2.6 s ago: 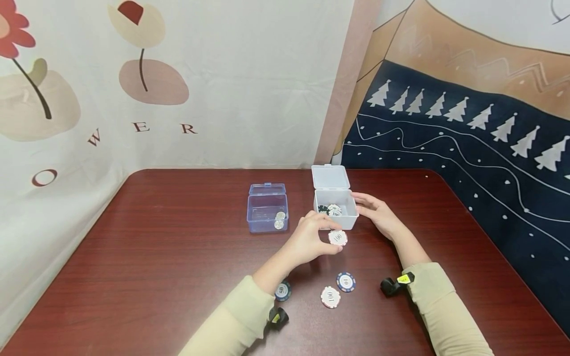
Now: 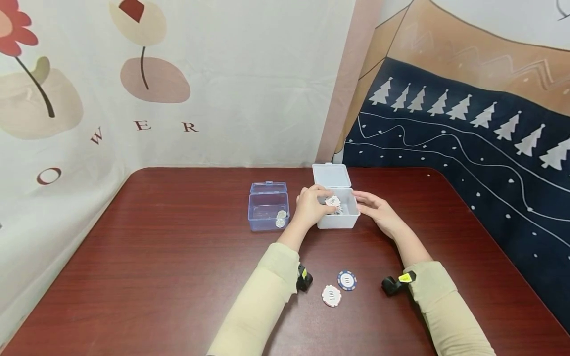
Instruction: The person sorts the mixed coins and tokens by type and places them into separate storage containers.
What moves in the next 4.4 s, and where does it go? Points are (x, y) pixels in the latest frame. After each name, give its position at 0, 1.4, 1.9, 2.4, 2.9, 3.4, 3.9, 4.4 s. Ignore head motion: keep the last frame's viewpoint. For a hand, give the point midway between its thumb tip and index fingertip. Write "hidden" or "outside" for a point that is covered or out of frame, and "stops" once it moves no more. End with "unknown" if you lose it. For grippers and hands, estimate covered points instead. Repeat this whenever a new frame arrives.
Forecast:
left hand: (328, 200) (335, 194) (343, 213) (349, 236) (349, 256) (349, 274) (348, 280) (345, 283)

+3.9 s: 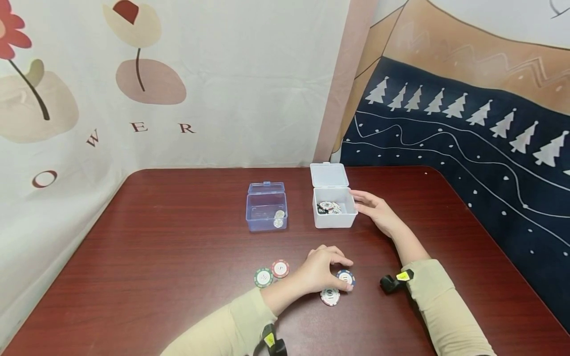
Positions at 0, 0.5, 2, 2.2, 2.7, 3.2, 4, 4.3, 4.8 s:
blue poker chip: (346, 279) (346, 279) (347, 272) (347, 268) (350, 256) (345, 239) (339, 209) (338, 202) (333, 198)
left hand: (346, 278) (343, 282) (343, 275) (345, 272) (346, 259) (342, 241) (336, 211) (334, 203) (329, 198)

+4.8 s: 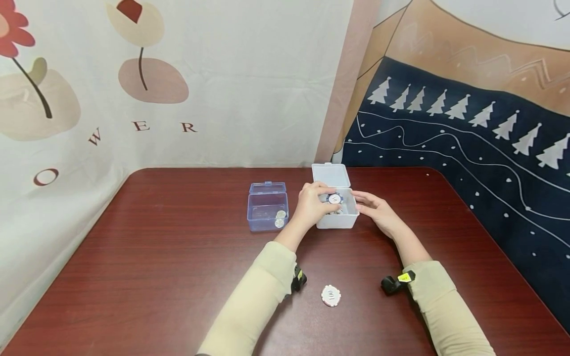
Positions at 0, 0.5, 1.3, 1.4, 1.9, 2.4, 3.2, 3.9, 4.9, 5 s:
left hand: (330, 198) (328, 200) (327, 200) (327, 200) (328, 198) (336, 208) (345, 251) (337, 287) (326, 301) (326, 301)

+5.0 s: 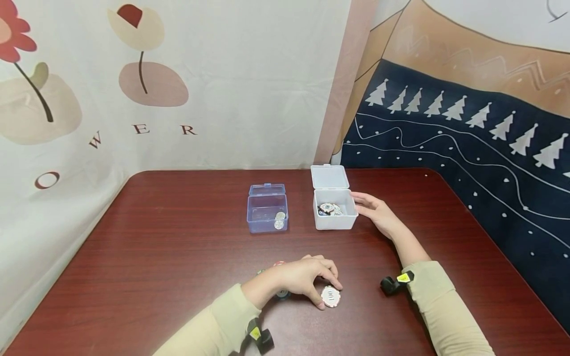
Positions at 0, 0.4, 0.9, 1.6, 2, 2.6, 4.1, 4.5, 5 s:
white poker chip: (330, 297) (330, 297) (331, 292) (335, 272) (338, 263) (344, 243) (334, 201) stops
left hand: (326, 302) (325, 303) (327, 298) (331, 275) (335, 266) (340, 246) (329, 200) stops

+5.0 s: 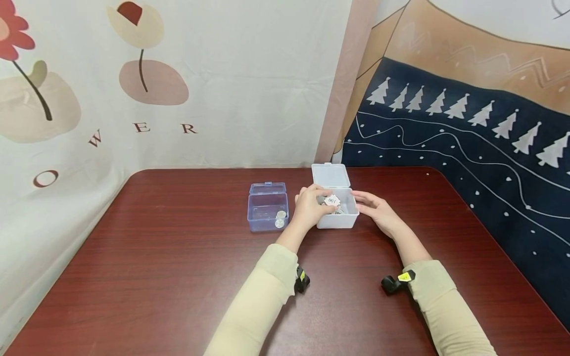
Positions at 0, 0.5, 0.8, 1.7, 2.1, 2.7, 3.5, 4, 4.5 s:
left hand: (327, 199) (327, 201) (326, 201) (327, 199) (327, 203) (318, 219) (297, 243) (276, 250) (269, 268)

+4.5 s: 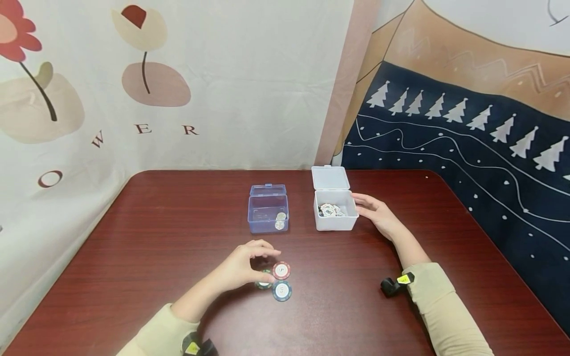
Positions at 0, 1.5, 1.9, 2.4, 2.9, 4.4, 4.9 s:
green poker chip: (265, 281) (264, 280) (265, 278) (269, 272) (283, 269) (329, 228) (338, 212)
left hand: (270, 269) (259, 284) (261, 281) (264, 276) (278, 273) (325, 229) (331, 213)

